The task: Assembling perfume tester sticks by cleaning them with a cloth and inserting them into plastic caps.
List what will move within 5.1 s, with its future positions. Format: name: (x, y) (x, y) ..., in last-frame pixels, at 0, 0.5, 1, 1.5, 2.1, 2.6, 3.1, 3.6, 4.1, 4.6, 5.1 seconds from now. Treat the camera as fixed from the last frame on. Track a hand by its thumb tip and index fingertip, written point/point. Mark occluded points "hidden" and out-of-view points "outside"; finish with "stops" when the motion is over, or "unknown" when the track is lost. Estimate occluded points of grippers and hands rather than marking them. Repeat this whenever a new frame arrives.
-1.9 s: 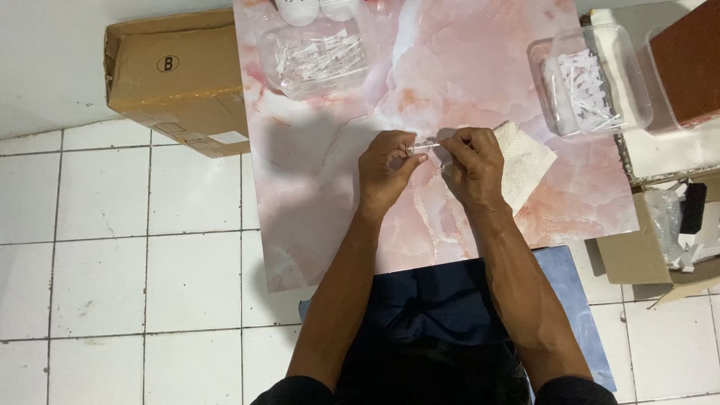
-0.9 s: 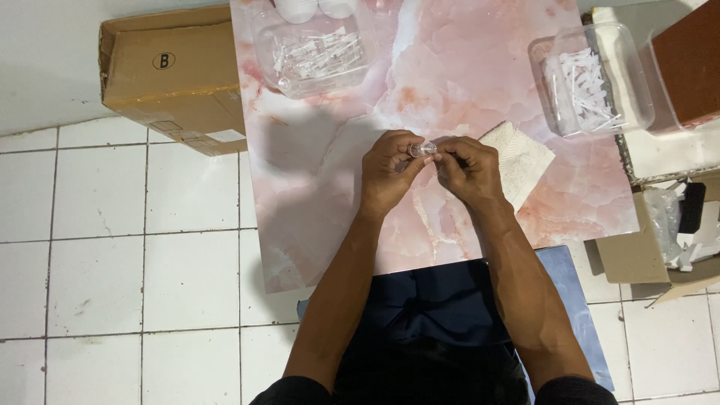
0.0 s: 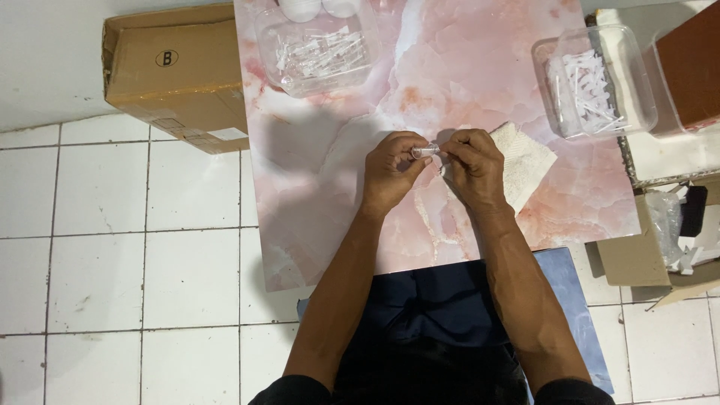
small clear plastic cap: (423, 152) (412, 137) (426, 151) (424, 144) (415, 142) (420, 145) (420, 143) (421, 146) (422, 149) (420, 142) (432, 146)
thin white stick: (429, 150) (469, 124) (468, 136) (444, 140) (426, 145) (432, 150) (431, 147) (428, 147) (432, 150) (437, 140) (440, 146)
left hand: (430, 157)/(425, 143) (414, 146)/(411, 128) (432, 156)/(427, 142) (430, 150)/(426, 137) (430, 150)/(417, 128) (431, 156)/(421, 127) (424, 151)/(416, 130) (430, 154)/(423, 134) (427, 154)/(422, 140) (423, 147)/(418, 133) (423, 138)/(422, 146)
right hand: (443, 146)/(441, 149) (470, 133)/(465, 124) (466, 136)/(477, 114) (457, 136)/(453, 132) (432, 150)/(432, 149) (440, 146)/(441, 148) (431, 152)/(430, 153) (438, 148)/(435, 148) (441, 146)/(440, 149) (449, 137)/(449, 139) (445, 144)/(444, 146)

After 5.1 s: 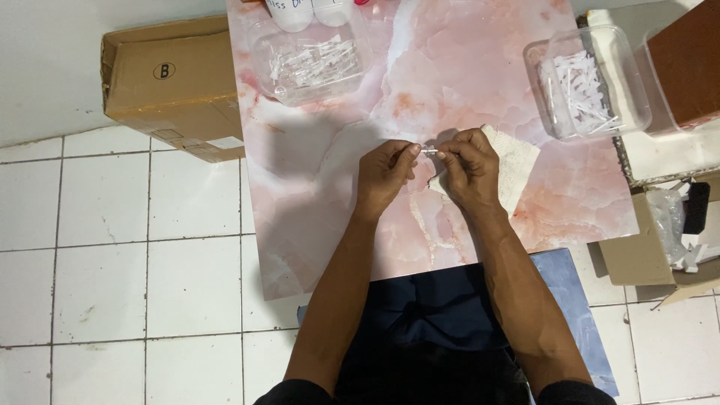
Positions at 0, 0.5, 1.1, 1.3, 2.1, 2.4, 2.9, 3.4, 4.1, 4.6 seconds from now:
left hand: (416, 143)/(415, 151) (419, 155)/(424, 137) (407, 133)/(414, 150) (421, 151)/(427, 132) (423, 141)/(421, 161) (418, 148)/(429, 137) (418, 138)/(417, 155) (417, 150)/(428, 138) (419, 140)/(415, 158) (420, 146)/(424, 136)

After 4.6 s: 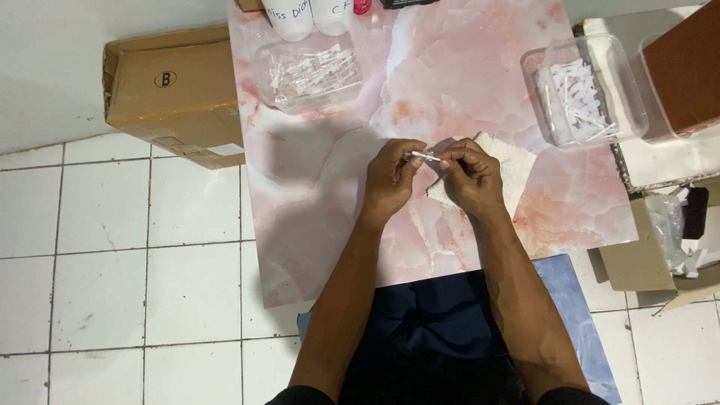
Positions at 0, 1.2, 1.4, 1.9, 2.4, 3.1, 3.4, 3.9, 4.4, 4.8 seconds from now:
thin white stick: (430, 158) (432, 159) (434, 163) (436, 161) (451, 150) (475, 144) (477, 148) (434, 157) (425, 158) (434, 162)
left hand: (418, 155)/(422, 144) (409, 147)/(415, 146) (419, 151)/(415, 169) (420, 151)/(419, 144) (417, 153)/(410, 141) (430, 168)/(424, 155) (430, 168)/(427, 153) (415, 153)/(416, 142) (414, 155)/(411, 145) (418, 155)/(409, 130)
right hand: (438, 159)/(435, 158) (439, 159)/(437, 158) (438, 162)/(434, 162) (437, 163)/(433, 160) (450, 147)/(445, 143) (452, 147)/(474, 127) (453, 144)/(457, 142) (430, 160)/(430, 155) (432, 159)/(428, 160) (432, 159)/(430, 163)

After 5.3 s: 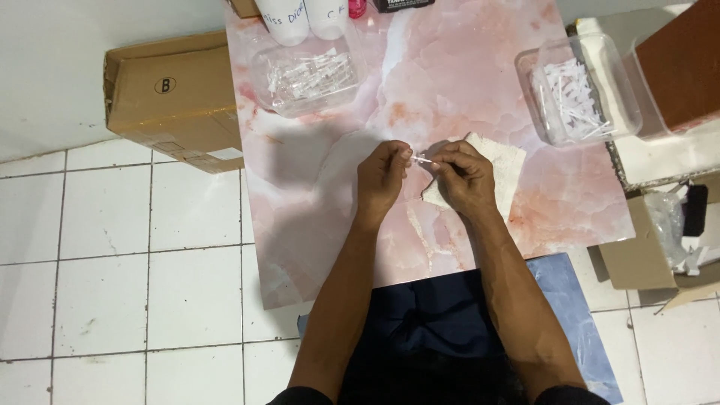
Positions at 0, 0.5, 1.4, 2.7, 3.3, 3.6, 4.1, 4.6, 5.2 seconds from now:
small clear plastic cap: (412, 158) (407, 158) (410, 159) hidden (411, 160) (416, 163) (427, 152) stops
thin white stick: (424, 160) (426, 155) (435, 115) stops
white cloth: (498, 171) (498, 171) (470, 173) (418, 175) (466, 157) (459, 156) (464, 157) (465, 151) (462, 156)
left hand: (405, 147)/(409, 151) (413, 159)/(408, 151) (415, 161)/(409, 147) (416, 168)/(406, 155) (419, 162)/(413, 145) (425, 167)/(421, 149) (432, 159)/(429, 136) (437, 161)/(409, 123) (511, 142)/(513, 135)
right hand: (426, 161)/(424, 160) (436, 153)/(436, 155) (462, 176)/(462, 171) (412, 159)/(414, 140) (480, 146)/(474, 134) (448, 180)/(464, 163) (443, 177)/(468, 152) (451, 175)/(469, 149) (559, 140)/(558, 131)

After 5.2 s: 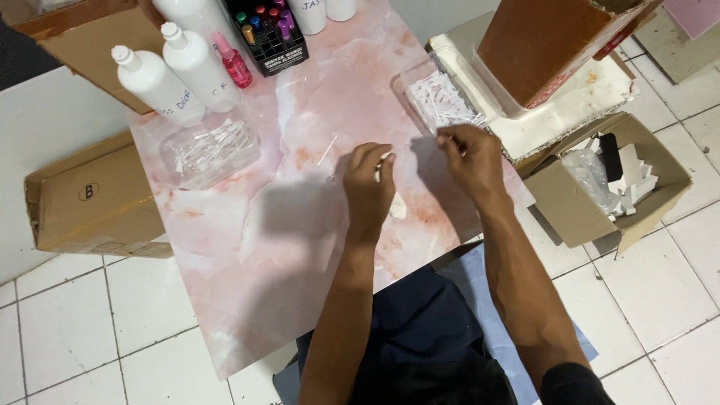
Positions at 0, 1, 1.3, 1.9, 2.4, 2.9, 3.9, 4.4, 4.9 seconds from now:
short white stick: hidden hidden hidden (454, 107) (455, 94) (471, 83) (339, 146) (350, 147) (342, 156)
left hand: (393, 155)/(392, 149) (449, 124)/(445, 105) (446, 121)/(445, 107) (444, 124)/(438, 101) (441, 125)/(443, 106) (449, 114)/(445, 80) (334, 151)/(335, 147) (332, 169)/(322, 155) (350, 176)/(334, 159)
right hand: (437, 140)/(433, 133) (454, 109)/(444, 107) (456, 98)/(458, 90) (457, 116)/(448, 100) (465, 93)/(462, 81) (468, 84)/(473, 72) (346, 139)/(345, 134) (343, 151)/(346, 137) (339, 160)/(339, 148)

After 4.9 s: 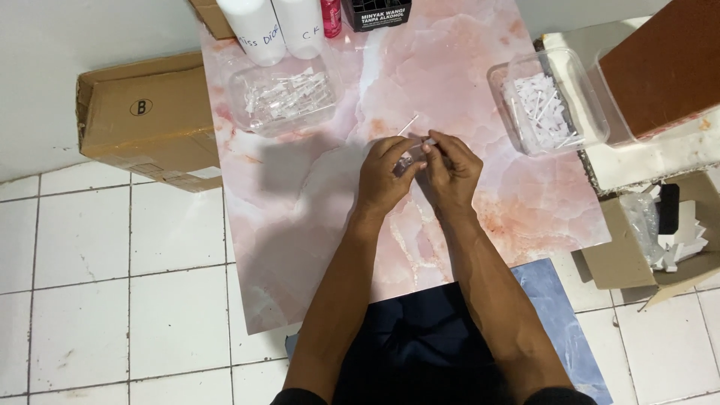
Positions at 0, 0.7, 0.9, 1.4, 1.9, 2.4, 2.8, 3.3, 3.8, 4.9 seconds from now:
left hand: (426, 164)/(416, 141) (410, 160)/(404, 128) (415, 162)/(409, 129) (414, 165)/(416, 137) (413, 164)/(417, 136) (412, 159)/(409, 150) stops
right hand: (424, 144)/(428, 132) (426, 143)/(430, 133) (421, 145)/(423, 135) (420, 145)/(423, 141) (412, 149)/(408, 149) (408, 150)/(406, 147) (409, 150)/(406, 148) stops

